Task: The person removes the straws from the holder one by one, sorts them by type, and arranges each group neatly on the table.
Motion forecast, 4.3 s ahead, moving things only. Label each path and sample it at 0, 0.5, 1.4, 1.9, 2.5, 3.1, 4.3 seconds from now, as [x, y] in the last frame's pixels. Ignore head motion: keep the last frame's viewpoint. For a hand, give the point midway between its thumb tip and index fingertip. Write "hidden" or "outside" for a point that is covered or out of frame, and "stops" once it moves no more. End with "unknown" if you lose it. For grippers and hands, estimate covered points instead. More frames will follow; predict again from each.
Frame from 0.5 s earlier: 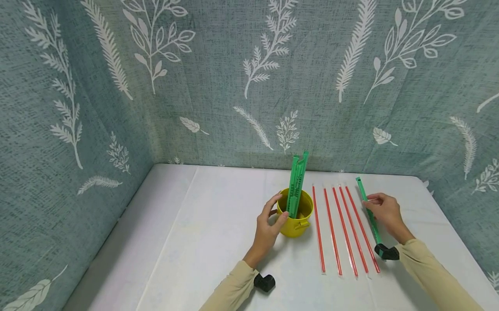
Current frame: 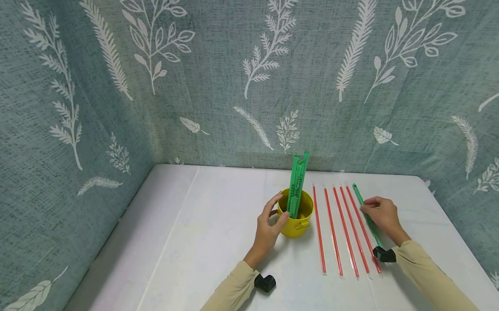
right hand: [356, 205] [357, 205] [352, 195] [334, 193] [316, 200] [297, 207] [285, 211]

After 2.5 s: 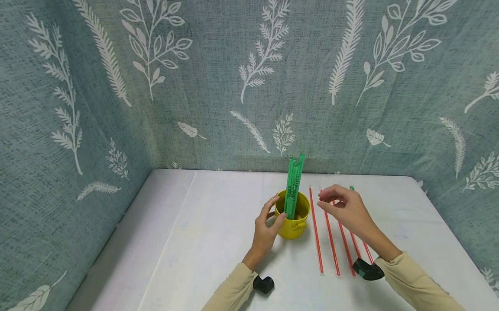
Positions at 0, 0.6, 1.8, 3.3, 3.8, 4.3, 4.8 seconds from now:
green wrapped straw: hidden hidden [289, 207] [303, 199] [308, 197] [307, 192] [319, 182]
right hand: [312, 200] [294, 206] [282, 211] [295, 199] [301, 193] [301, 187] [315, 176]

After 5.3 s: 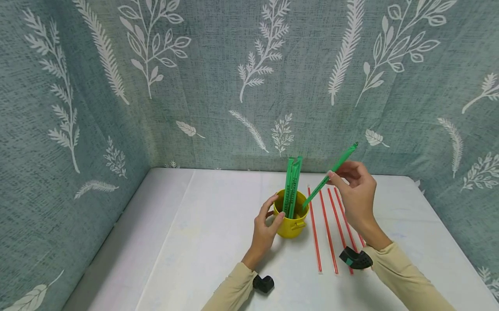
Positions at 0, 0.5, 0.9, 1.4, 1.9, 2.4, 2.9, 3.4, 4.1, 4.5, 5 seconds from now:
green wrapped straw: [330, 175] [347, 172] [356, 173] [363, 180] [368, 184] [373, 187] [377, 187] [380, 196] [375, 205] [372, 208] [372, 215]
right hand: [325, 169] [342, 165] [351, 166] [357, 172] [363, 176] [367, 178] [369, 175] [369, 178] [362, 190] [361, 197] [360, 202]

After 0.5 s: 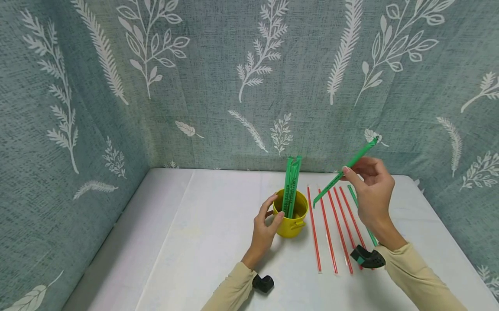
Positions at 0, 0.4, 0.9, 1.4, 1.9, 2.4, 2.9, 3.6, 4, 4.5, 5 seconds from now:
green wrapped straw: [345, 171] [354, 172] [361, 179] [367, 183] [371, 187] [376, 186] [378, 196] [374, 205] [371, 208] [371, 214] [372, 218]
right hand: [341, 165] [350, 166] [355, 172] [362, 175] [366, 177] [368, 174] [368, 177] [361, 190] [360, 196] [359, 201] [356, 195]

